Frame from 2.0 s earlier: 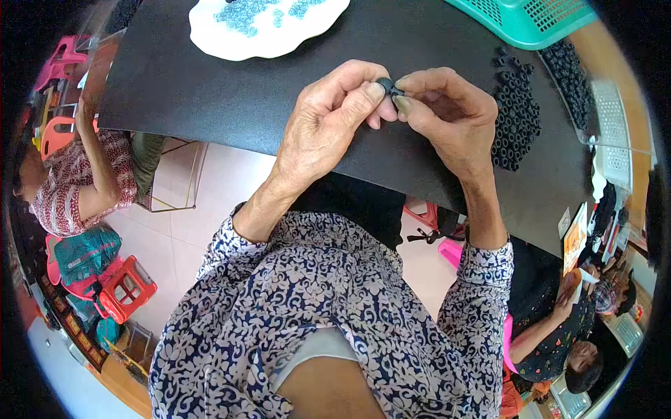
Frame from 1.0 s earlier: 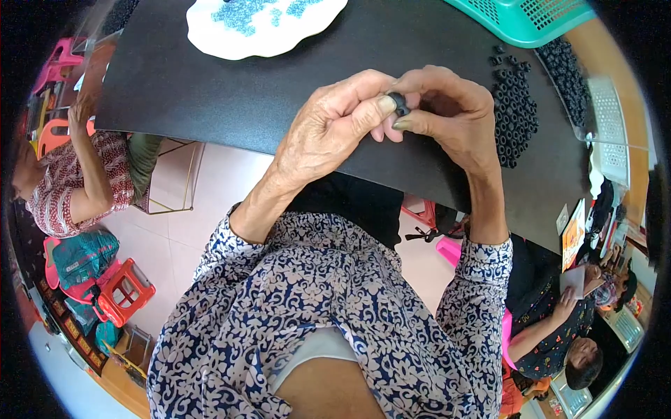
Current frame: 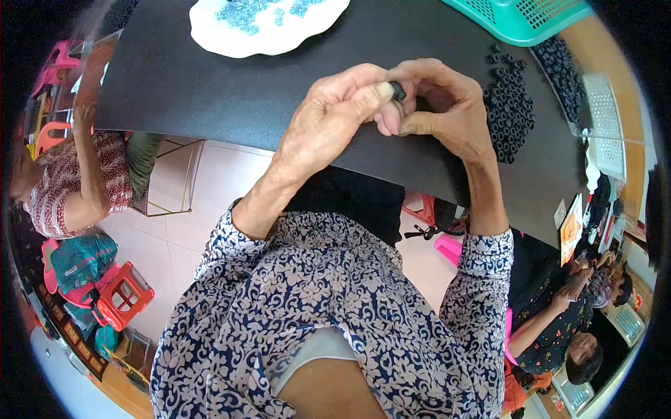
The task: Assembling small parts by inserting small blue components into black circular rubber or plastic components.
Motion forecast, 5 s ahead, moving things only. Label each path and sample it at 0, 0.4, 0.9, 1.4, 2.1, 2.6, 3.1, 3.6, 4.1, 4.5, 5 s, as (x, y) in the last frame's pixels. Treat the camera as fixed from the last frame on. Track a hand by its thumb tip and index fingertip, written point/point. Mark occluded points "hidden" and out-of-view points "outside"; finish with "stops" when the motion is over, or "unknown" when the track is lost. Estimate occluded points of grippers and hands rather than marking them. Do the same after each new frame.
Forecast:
left hand: (385, 88)/(403, 96) (390, 82)/(400, 91) (391, 82)/(403, 99) (389, 91)/(401, 103) (388, 104)/(397, 110) (390, 105)/(401, 108) (392, 111)/(403, 114) (391, 119)/(403, 117) stops
right hand: (396, 122)/(394, 83) (401, 91)/(390, 70) (407, 110)/(408, 88) (582, 82)/(584, 76) (518, 65)/(511, 54) (496, 74)/(492, 61) outside outside outside outside outside

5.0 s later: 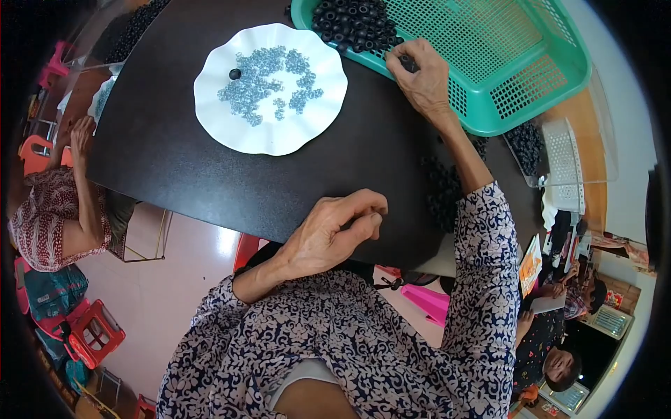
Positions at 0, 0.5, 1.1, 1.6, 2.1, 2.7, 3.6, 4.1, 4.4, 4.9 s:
handful of black rubber parts: (408, 63) (410, 106) (421, 145) stops
black round rubber part: hidden hidden hidden hidden (367, 86) (380, 178) (355, 213) (341, 206) (346, 212) (351, 210)
left hand: (373, 219)/(383, 213) (372, 219)/(380, 212) (371, 210)/(379, 206) (371, 207)/(377, 204) (373, 206)/(380, 205) (357, 176)/(370, 175) (347, 218)/(355, 213) (335, 216)/(339, 205) (340, 222)/(341, 211) (347, 219)/(348, 207)
right hand: (393, 56)/(400, 52) (396, 92)/(402, 90) (447, 119)/(441, 107) (453, 118)/(448, 106) (368, 94)/(366, 75) (384, 185)/(389, 161) (360, 221)/(360, 208) (336, 139)/(326, 131) (312, 90)/(303, 79) (304, 89)/(298, 77)

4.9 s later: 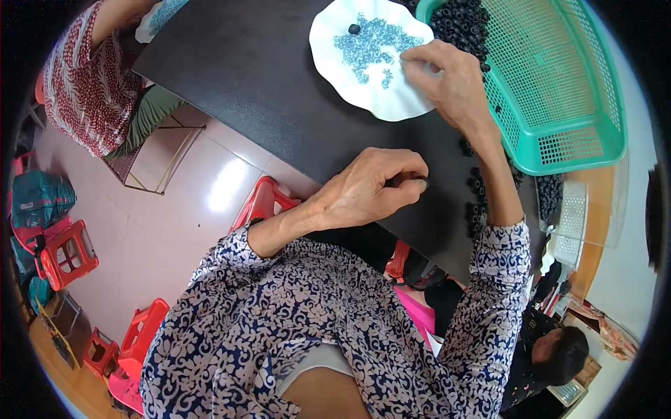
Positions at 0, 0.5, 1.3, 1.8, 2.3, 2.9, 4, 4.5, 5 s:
black round rubber part: (424, 181) (430, 175) (429, 172) (426, 147) (435, 155) (424, 154) (432, 156) (430, 155) (440, 158)
small translucent blue component: hidden hidden (392, 48) (446, 102) (443, 160) hidden hidden hidden hidden
small black ring insert: hidden hidden hidden hidden hidden hidden (445, 145) (438, 154) (445, 162)
left hand: (419, 188)/(420, 178) (426, 180)/(426, 171) (424, 177)/(424, 166) (421, 147)/(427, 144) (430, 153)/(433, 155) (428, 155)/(428, 160) (430, 156)/(432, 158) (429, 156)/(430, 159) (435, 154)/(440, 158)
right hand: (412, 65)/(410, 53) (415, 63)/(416, 53) (401, 51)/(399, 39) (450, 107)/(454, 101) (443, 169)/(449, 165) (430, 163)/(432, 153) (447, 156)/(450, 148) (438, 165)/(441, 151) (442, 171)/(448, 155)

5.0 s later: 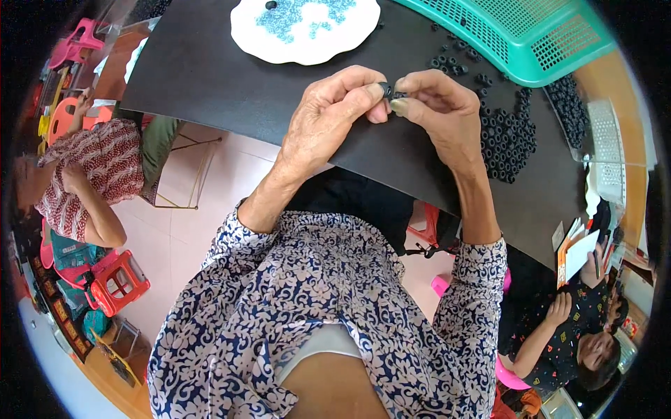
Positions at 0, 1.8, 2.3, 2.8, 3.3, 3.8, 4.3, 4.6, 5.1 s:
black round rubber part: (385, 90) (379, 105) (385, 105) (390, 121) (390, 126) (390, 114) (388, 110) (491, 98) hidden
small black ring insert: (398, 94) (389, 110) (395, 111) (398, 130) hidden hidden hidden hidden hidden
left hand: (373, 88)/(389, 91) (377, 109)/(385, 102) (379, 108)/(389, 100) (384, 123)/(397, 120) (384, 124)/(399, 123) (386, 118)/(399, 114) (379, 103)/(395, 108) (384, 104)/(395, 111) (386, 105)/(393, 110)
right hand: (400, 105)/(398, 85) (394, 121)/(393, 102) (399, 123)/(397, 104) (403, 135)/(400, 118) (398, 139)/(400, 121) (393, 125)/(398, 111) (394, 122)/(390, 103) (494, 110)/(492, 97) (522, 83)/(519, 81)

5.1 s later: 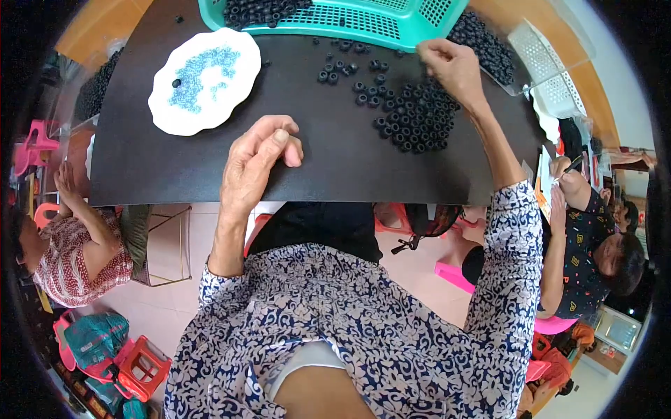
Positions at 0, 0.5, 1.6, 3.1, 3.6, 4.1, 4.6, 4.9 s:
black round rubber part: hidden (377, 65) (296, 114) (293, 113) (301, 115) (295, 118) (288, 128) (293, 134)
left hand: (285, 131)/(298, 132) (293, 137)/(304, 135) (287, 119)/(304, 111) (279, 107)/(304, 114) (282, 116)/(298, 110) (278, 114)/(298, 112) (278, 131)/(294, 130) (285, 140)/(294, 134)
right hand: (423, 49)/(421, 49) (388, 68)/(379, 55) (308, 122)/(299, 102) (308, 121)/(295, 102) (307, 128)/(303, 109) (304, 132)/(292, 111) (296, 111)/(284, 99) (244, 71)/(229, 73)

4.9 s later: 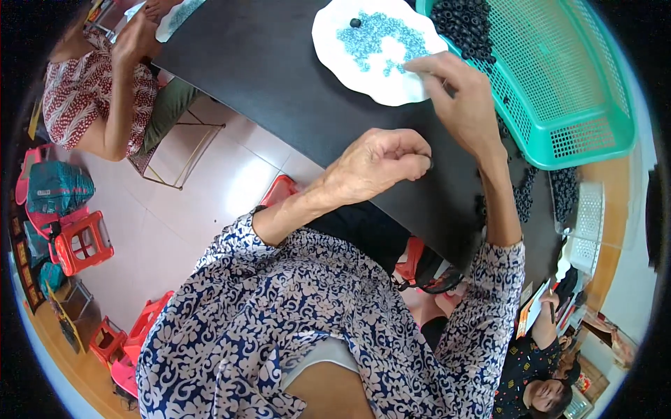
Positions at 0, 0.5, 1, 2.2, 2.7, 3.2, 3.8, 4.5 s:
black round rubber part: (430, 163) (431, 171) (430, 177) (428, 179) stops
left hand: (423, 164)/(427, 161) (424, 175)/(425, 166) (422, 181)/(424, 172) (420, 187)/(422, 173) stops
right hand: (429, 76)/(415, 63) (416, 59)/(401, 52) (415, 59)/(393, 54) (416, 53)/(397, 46) (411, 45)/(398, 41) (404, 48)/(385, 42) (401, 43)/(392, 37) (380, 49)/(382, 42)

